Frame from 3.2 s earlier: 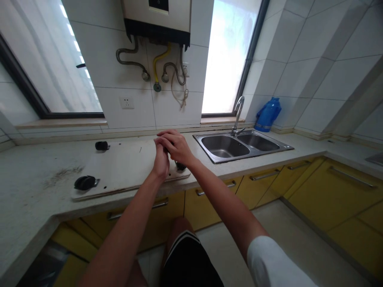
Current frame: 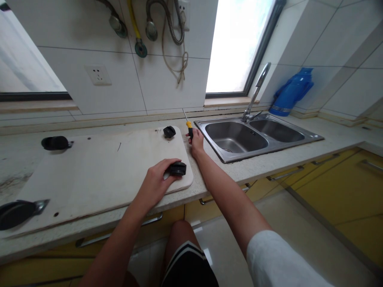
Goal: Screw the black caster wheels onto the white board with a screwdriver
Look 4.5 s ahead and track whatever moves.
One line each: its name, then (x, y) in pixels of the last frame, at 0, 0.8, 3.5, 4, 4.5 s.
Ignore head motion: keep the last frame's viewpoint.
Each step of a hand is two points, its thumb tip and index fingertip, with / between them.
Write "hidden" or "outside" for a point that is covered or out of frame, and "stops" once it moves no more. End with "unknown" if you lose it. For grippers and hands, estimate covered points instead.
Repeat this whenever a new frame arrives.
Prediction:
yellow and black screwdriver: (189, 126) (190, 126) (190, 124) (196, 132) (196, 132)
black caster wheel: (177, 169) (154, 153) hidden hidden outside
left hand: (180, 173)/(181, 162) (165, 156)/(154, 143) unknown
right hand: (193, 127)/(191, 130) (193, 128)/(190, 130) (187, 130)/(191, 126) (184, 135)/(190, 131) (185, 135)/(189, 131)

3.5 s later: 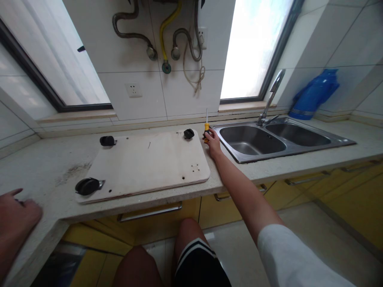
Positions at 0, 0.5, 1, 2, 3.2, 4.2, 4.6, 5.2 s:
yellow and black screwdriver: (206, 128) (212, 135) stops
black caster wheel: hidden hidden (17, 199) (19, 197) (22, 193) (25, 195) outside outside

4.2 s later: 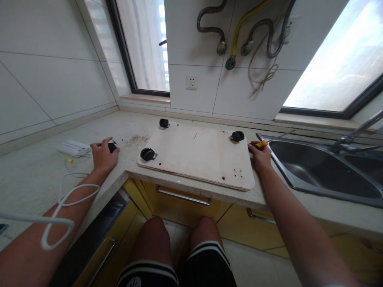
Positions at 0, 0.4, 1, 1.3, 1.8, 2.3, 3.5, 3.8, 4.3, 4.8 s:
yellow and black screwdriver: (262, 144) (262, 144) (262, 145) (262, 144) (262, 144) (263, 144) (279, 169) stops
black caster wheel: (112, 147) (97, 145) (85, 143) (78, 142) (94, 149) (99, 150) (91, 157) stops
left hand: (119, 147)/(110, 137) (97, 144)/(91, 138) unknown
right hand: (247, 145)/(252, 143) (247, 145)/(253, 143) (247, 145)/(252, 143) (247, 145)/(252, 143) (247, 145)/(252, 142) (250, 143)/(254, 142) (245, 167)/(247, 164) (244, 167)/(246, 164) (250, 166)/(246, 171) (247, 169)/(247, 157)

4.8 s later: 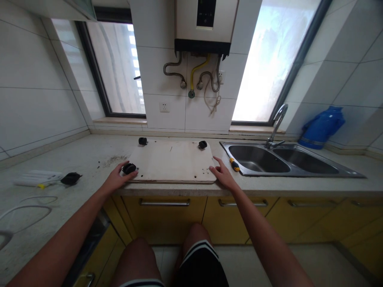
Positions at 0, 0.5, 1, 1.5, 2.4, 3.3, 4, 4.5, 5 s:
white board with casters: (172, 161) (176, 164) (179, 164) (181, 168) (182, 117) (170, 166) (171, 167) (186, 152) (203, 152)
left hand: (138, 170)/(129, 163) (129, 165)/(131, 162) (133, 177)/(133, 168) (137, 165)/(135, 169) (234, 5)/(188, 13) (203, 118)/(192, 120) (199, 137)/(192, 138) (197, 136)/(195, 132) (190, 150)/(183, 138)
right hand: (211, 167)/(211, 159) (232, 159)/(220, 158) (237, 159)/(225, 158) (232, 157)/(228, 156) (199, 198)/(200, 191) unknown

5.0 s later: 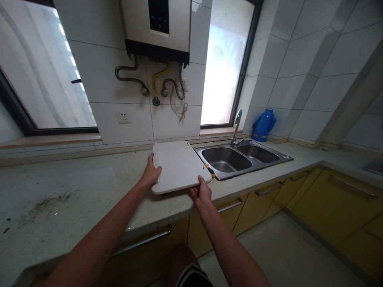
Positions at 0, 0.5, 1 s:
left hand: (162, 166)/(153, 152) (140, 190)/(165, 174) (215, 218)/(236, 214)
right hand: (199, 175)/(198, 176) (212, 211)/(205, 208) (237, 237)/(230, 215)

